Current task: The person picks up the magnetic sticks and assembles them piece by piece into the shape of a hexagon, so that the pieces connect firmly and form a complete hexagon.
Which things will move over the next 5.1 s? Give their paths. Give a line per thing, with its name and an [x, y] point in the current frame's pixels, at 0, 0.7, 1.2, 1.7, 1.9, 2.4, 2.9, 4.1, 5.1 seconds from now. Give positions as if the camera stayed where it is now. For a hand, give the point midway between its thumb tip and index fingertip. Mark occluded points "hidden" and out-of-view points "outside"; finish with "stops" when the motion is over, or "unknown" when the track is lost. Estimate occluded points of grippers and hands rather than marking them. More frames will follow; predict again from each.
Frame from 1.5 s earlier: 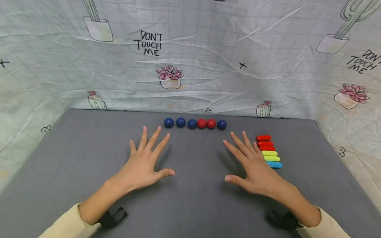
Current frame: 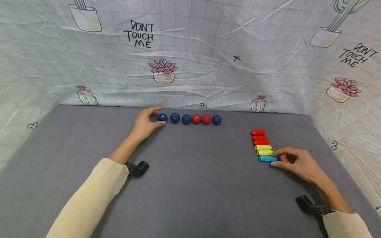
dark blue ball: [163, 118] [161, 119] [158, 121] [166, 129] [169, 133] [182, 142] [181, 143] [183, 148] [175, 153]
light blue magnetic stick: [268, 159] [268, 159] [268, 155] [251, 147] [244, 145] [222, 142] [208, 144] [198, 147] [188, 147]
left hand: [161, 115] [162, 119] [159, 120] [167, 128] [171, 134] [183, 143] [183, 144] [186, 150] [186, 151]
right hand: [273, 160] [271, 161] [271, 158] [254, 152] [247, 149] [224, 146] [210, 146] [199, 150] [192, 146]

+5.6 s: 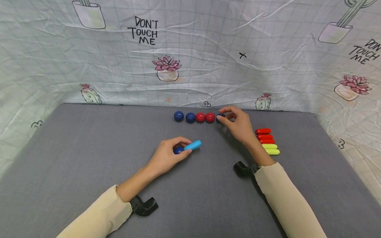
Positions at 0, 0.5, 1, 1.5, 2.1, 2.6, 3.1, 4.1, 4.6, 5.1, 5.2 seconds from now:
dark blue ball: [179, 151] [177, 150] [176, 149] [175, 147] [174, 147] [174, 148] [175, 151] [175, 171] stops
light blue magnetic stick: [193, 145] [192, 144] [191, 145] [190, 142] [188, 141] [189, 142] [189, 146] [183, 156] [180, 157] stops
dark blue ball: [220, 118] [221, 119] [223, 119] [218, 122] [205, 132] [202, 137] [201, 138] [190, 143] [186, 141] stops
left hand: [190, 148] [189, 147] [189, 147] [187, 145] [186, 143] [187, 144] [188, 147] [184, 140] stops
right hand: [217, 115] [219, 116] [220, 117] [216, 120] [204, 132] [201, 137] [199, 138] [190, 143] [208, 140] [259, 147] [265, 150]

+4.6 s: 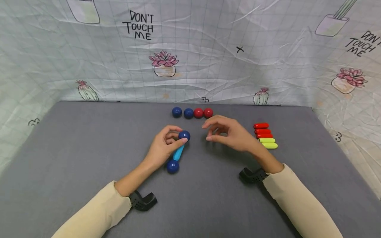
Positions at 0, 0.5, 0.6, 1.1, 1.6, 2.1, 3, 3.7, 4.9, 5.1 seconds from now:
yellow magnetic stick: [270, 145] [270, 145] [270, 145] [270, 145] [270, 146] [270, 148] [255, 142] [221, 134] [199, 134] [198, 135]
right hand: [206, 135] [257, 141] [263, 144] [273, 148] [275, 149] [274, 150] [259, 144] [225, 136] [202, 136] [201, 135]

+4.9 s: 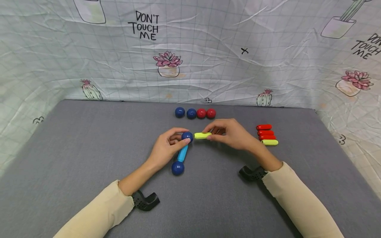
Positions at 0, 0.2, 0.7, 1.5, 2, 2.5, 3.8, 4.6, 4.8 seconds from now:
dark blue ball: [178, 168] [178, 168] [180, 170] [179, 173] [178, 173] [177, 174] [174, 175] stops
light blue magnetic stick: [183, 153] [183, 153] [183, 154] [177, 156] [175, 156] stops
dark blue ball: [188, 137] [187, 138] [186, 138] [174, 140] [171, 140] stops
yellow magnetic stick: [203, 136] [202, 136] [199, 133] [186, 132] [183, 130] [183, 131] stops
red ball: [211, 114] [211, 114] [211, 114] [211, 114] [211, 114] [211, 114] [213, 114] [202, 120] [200, 123]
left hand: [188, 136] [188, 136] [187, 137] [182, 132] [181, 130] [182, 132] stops
right hand: [205, 137] [204, 136] [202, 132] [189, 129] [206, 113] [208, 113] [211, 114] [199, 121] [197, 123]

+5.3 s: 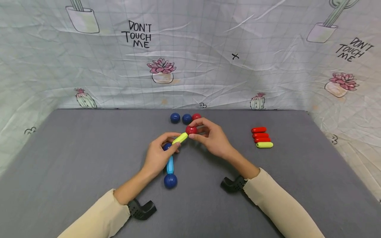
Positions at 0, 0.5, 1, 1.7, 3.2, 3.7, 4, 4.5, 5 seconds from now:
dark blue ball: [170, 181] [173, 187] [179, 193] [189, 198] stops
light blue magnetic stick: [170, 165] [171, 169] [174, 176] [180, 182] stops
dark blue ball: [168, 147] [167, 149] [170, 160] [172, 169] stops
yellow magnetic stick: [180, 139] [180, 141] [178, 147] [176, 154] stops
red ball: [191, 130] [189, 132] [186, 134] [181, 139] stops
yellow magnetic stick: [265, 145] [265, 145] [265, 145] [265, 145] [265, 145] [264, 147] [264, 147] [258, 144] [239, 138]
right hand: [190, 131] [187, 133] [185, 135] [182, 139] [272, 148] [268, 148] [267, 148] [261, 146] [242, 139]

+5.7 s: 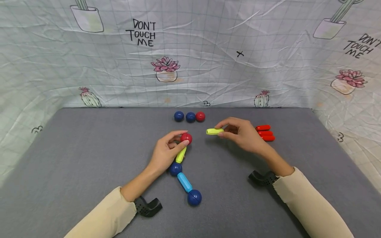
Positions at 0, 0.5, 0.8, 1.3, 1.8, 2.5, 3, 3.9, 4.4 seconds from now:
dark blue ball: [194, 198] [194, 198] [195, 198] [195, 197] [204, 195] stops
dark blue ball: [176, 169] [176, 169] [176, 169] [176, 169] [177, 175] [176, 179] stops
yellow magnetic stick: [181, 155] [181, 155] [181, 155] [180, 154] [178, 158] [174, 162] stops
red ball: [186, 139] [187, 139] [186, 139] [185, 139] [177, 141] [170, 144] stops
yellow magnetic stick: [215, 132] [204, 132] [201, 133] [198, 133] [188, 133] [182, 134] stops
right hand: [217, 133] [206, 133] [203, 133] [199, 132] [190, 129] [187, 126] [201, 116] [198, 119] [202, 122]

